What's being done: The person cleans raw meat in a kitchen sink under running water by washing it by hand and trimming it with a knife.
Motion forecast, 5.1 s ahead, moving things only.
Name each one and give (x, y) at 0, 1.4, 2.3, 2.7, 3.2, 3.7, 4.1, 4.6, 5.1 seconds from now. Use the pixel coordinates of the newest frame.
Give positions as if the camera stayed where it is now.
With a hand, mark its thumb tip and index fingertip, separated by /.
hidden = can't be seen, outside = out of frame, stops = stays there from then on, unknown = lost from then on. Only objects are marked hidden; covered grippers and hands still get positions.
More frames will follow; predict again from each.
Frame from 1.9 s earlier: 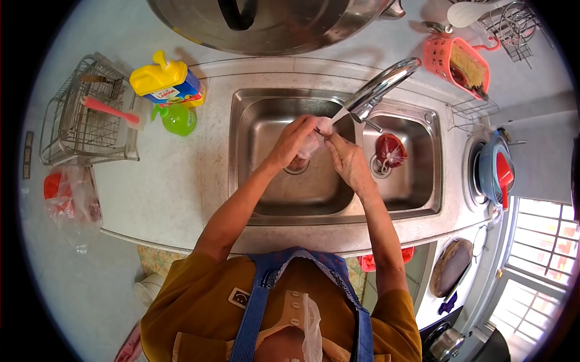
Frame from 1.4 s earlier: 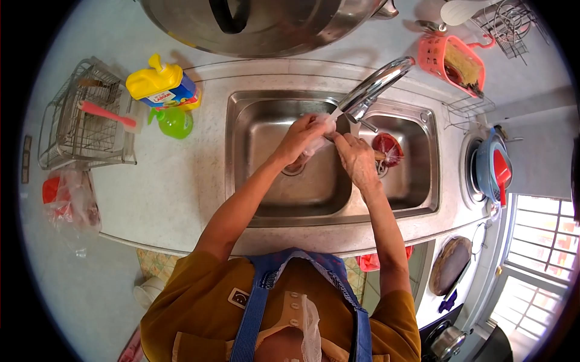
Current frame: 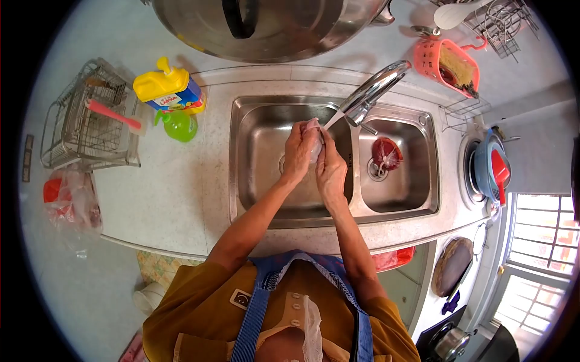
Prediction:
raw pinkish-purple gizzard meat: (314, 140) (317, 142) (316, 137) (317, 132) (314, 137) (323, 133) (300, 125) (330, 140) (327, 136)
wooden-handled knife: (326, 149) (331, 144) (346, 144) (338, 161) (342, 135) (371, 131) (345, 147) (343, 155) (342, 154)
left hand: (313, 129)/(313, 125) (319, 132)/(318, 127) (324, 129)/(325, 126) (320, 121)/(324, 120) (320, 118)/(323, 124) (327, 131)/(320, 128) (297, 115)/(306, 112) (330, 137)/(337, 128) (325, 136)/(330, 124)
right hand: (324, 150)/(326, 132) (330, 146)/(330, 133) (342, 146)/(339, 136) (327, 144)/(322, 147) (339, 138)/(341, 133) (335, 151)/(344, 146) (332, 135)/(333, 135) (340, 131)/(338, 127) (337, 133)/(336, 126)

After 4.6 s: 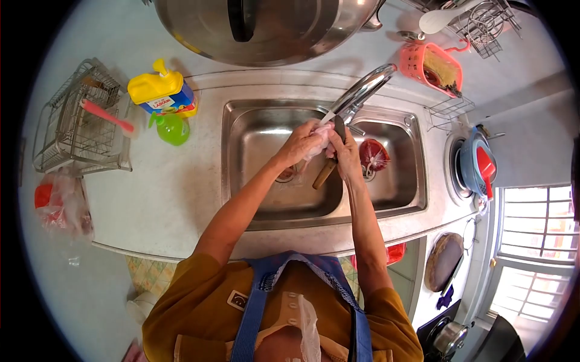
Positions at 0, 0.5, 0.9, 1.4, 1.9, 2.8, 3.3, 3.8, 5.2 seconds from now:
raw pinkish-purple gizzard meat: (321, 140) (319, 136) (299, 130) (299, 132) (302, 133) (308, 135) (307, 131) (299, 142) (307, 151)
wooden-handled knife: (333, 154) (333, 153) (324, 145) (319, 144) (343, 161) (339, 160) (333, 165) (311, 169) (329, 164)
left hand: (321, 136)/(328, 128) (317, 136)/(321, 124) (300, 131)/(302, 115) (300, 133)/(303, 116) (301, 126)/(301, 115) (302, 121)/(307, 120) (302, 124)/(302, 122) (293, 130)/(297, 129) (293, 132)/(303, 131)
right hand: (331, 131)/(328, 127) (328, 133)/(326, 127) (323, 127)/(320, 122) (320, 150)/(315, 135) (323, 154)/(313, 133) (326, 152)/(321, 138) (317, 156)/(315, 136) (311, 152)/(311, 139) (328, 147)/(328, 138)

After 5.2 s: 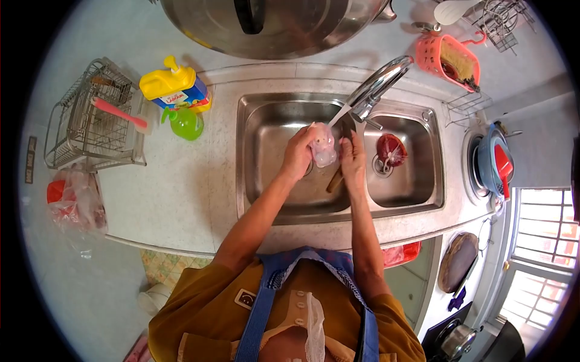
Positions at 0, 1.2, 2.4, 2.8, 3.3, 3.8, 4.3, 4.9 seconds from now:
raw pinkish-purple gizzard meat: (323, 145) (325, 133) (321, 134) (319, 141) (316, 153) (317, 165) (297, 158) (303, 142)
wooden-handled knife: (345, 158) (342, 174) (335, 156) (335, 158) (340, 162) (354, 156) (329, 169) (327, 166)
left hand: (308, 126)/(319, 125) (319, 119)/(326, 116) (311, 121)/(316, 125) (306, 130)/(311, 119) (317, 165)/(318, 139) (314, 175)/(321, 153) (292, 158)/(303, 138) (294, 142)/(313, 128)
right hand: (344, 141)/(344, 132) (343, 145)/(338, 141) (322, 150)/(329, 130) (327, 137)/(323, 130) (338, 137)/(333, 137) (345, 132)/(341, 132) (339, 162)/(331, 147) (334, 149)/(315, 138)

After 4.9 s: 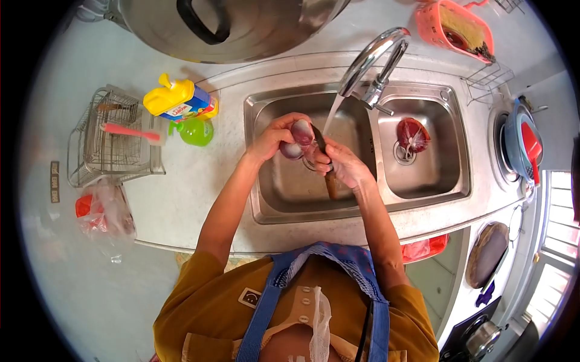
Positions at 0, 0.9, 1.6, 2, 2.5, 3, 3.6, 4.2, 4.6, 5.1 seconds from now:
raw pinkish-purple gizzard meat: (299, 139) (303, 162) (334, 128) (317, 131) (311, 136) (298, 141) (303, 147) (300, 149) (300, 150) (307, 132)
wooden-handled knife: (326, 163) (334, 125) (355, 139) (340, 160) (345, 154) (329, 137) (323, 137) (348, 136) (327, 128) (330, 159)
left hand: (290, 140)/(309, 123) (305, 152)/(309, 149) (335, 152)/(342, 125) (323, 155)/(329, 136) (313, 161)/(317, 144) (304, 160)/(306, 143) (304, 162)/(311, 146) (302, 158)/(307, 144) (297, 152)/(306, 141) (299, 131)/(308, 122)
right hand: (330, 144)/(311, 134) (330, 133)/(326, 124) (347, 150)/(346, 124) (335, 147)/(339, 121) (326, 156)/(313, 138) (327, 145)/(324, 130) (324, 146)/(320, 122) (329, 132)/(325, 118) (323, 134)/(320, 120) (319, 155)/(316, 135)

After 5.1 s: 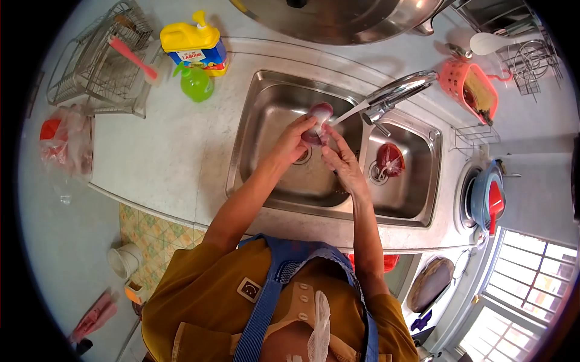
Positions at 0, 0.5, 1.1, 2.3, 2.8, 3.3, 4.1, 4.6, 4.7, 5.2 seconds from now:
raw pinkish-purple gizzard meat: (318, 124) (318, 120) (327, 120) (322, 119) (335, 127) (335, 122) (314, 131) (303, 131) (298, 132) (296, 142)
wooden-handled knife: (333, 156) (338, 165) (344, 165) (339, 153) (356, 156) (367, 155) (346, 169) (316, 150) (311, 163) (309, 166)
left hand: (313, 120)/(321, 115) (315, 137)/(322, 109) (319, 137)/(331, 109) (310, 123)/(321, 109) (329, 117)/(334, 116) (331, 113)/(338, 115) (309, 128)/(321, 121) (310, 135)/(311, 120) (304, 136)/(302, 117) (306, 147)/(305, 130)
right hand: (326, 148)/(326, 130) (333, 145)/(330, 134) (340, 145)/(338, 128) (340, 135)/(339, 122) (353, 136)/(353, 122) (338, 144)/(343, 125) (349, 152)/(339, 142) (325, 151)/(309, 133) (316, 149)/(305, 129) (314, 158)/(304, 145)

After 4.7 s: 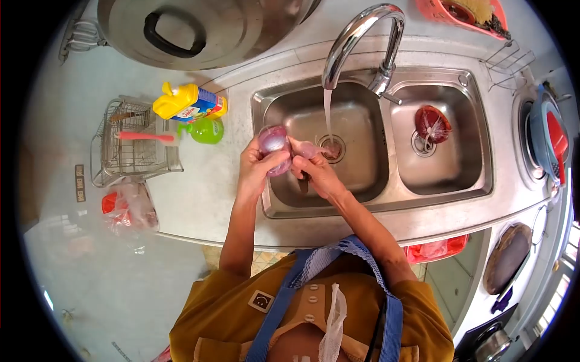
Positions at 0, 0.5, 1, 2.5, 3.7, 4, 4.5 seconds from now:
raw pinkish-purple gizzard meat: (276, 149) (279, 159) (263, 170) (276, 133) (285, 152) (286, 148) (289, 153)
wooden-handled knife: (302, 174) (305, 176) (315, 164) (349, 157) (316, 173) (322, 174) (321, 161)
left hand: (283, 150)/(278, 131) (287, 161)/(283, 143) (271, 175)/(267, 153) (275, 133)/(278, 113) (276, 143)/(283, 138) (276, 136)/(284, 133) (280, 144)/(287, 138)
right hand: (298, 159)/(286, 141) (306, 166)/(294, 157) (317, 158)/(306, 147) (353, 137)/(347, 132) (326, 144)/(308, 147) (324, 149)/(309, 151) (328, 144)/(307, 134)

